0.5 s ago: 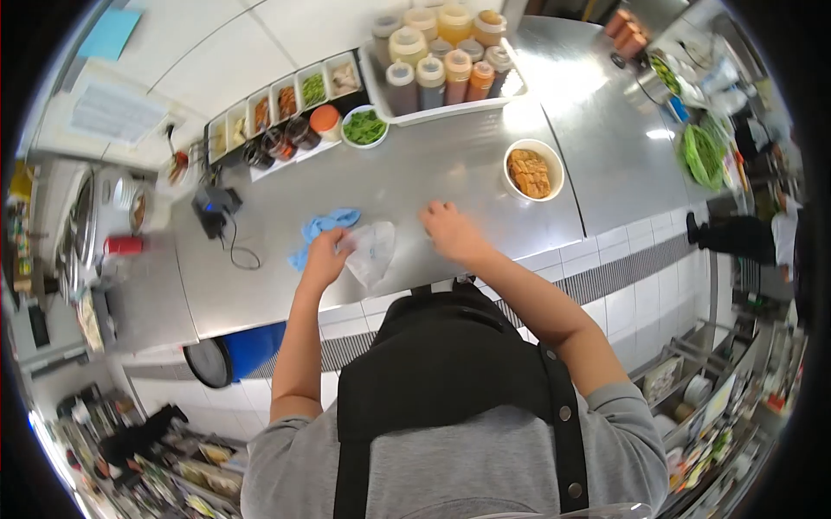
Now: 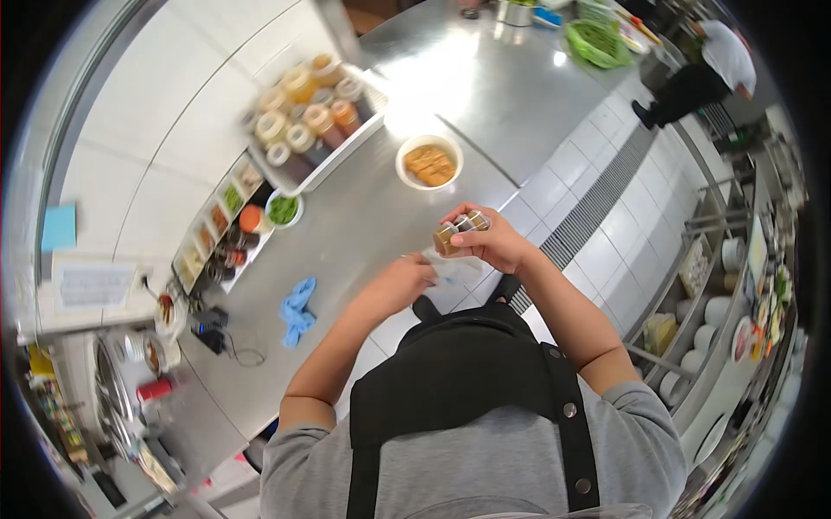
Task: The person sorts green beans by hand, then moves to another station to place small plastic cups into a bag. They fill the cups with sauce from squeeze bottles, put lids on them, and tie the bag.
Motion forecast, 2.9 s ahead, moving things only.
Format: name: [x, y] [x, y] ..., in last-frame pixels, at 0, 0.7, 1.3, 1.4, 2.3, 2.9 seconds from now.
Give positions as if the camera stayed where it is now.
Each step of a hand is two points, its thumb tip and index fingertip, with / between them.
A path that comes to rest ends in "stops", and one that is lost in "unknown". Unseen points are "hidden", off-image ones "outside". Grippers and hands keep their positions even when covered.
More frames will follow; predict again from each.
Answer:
clear plastic bag: [453, 270] [670, 222] [682, 141] [661, 112] [641, 33] [659, 19]
stack of small sauce cups: [461, 231] [620, 159] [682, 132] hidden hidden [655, 45]
left hand: [429, 285]/[433, 279] [665, 251]/[668, 252] [675, 124]/[673, 128] [661, 102]/[657, 106] [620, 36]/[630, 38] [650, 30]/[648, 39]
right hand: [455, 239]/[448, 224] [658, 236]/[661, 228] [679, 133]/[679, 127] [656, 105]/[654, 102] [658, 34]/[653, 19] [673, 15]/[672, 8]

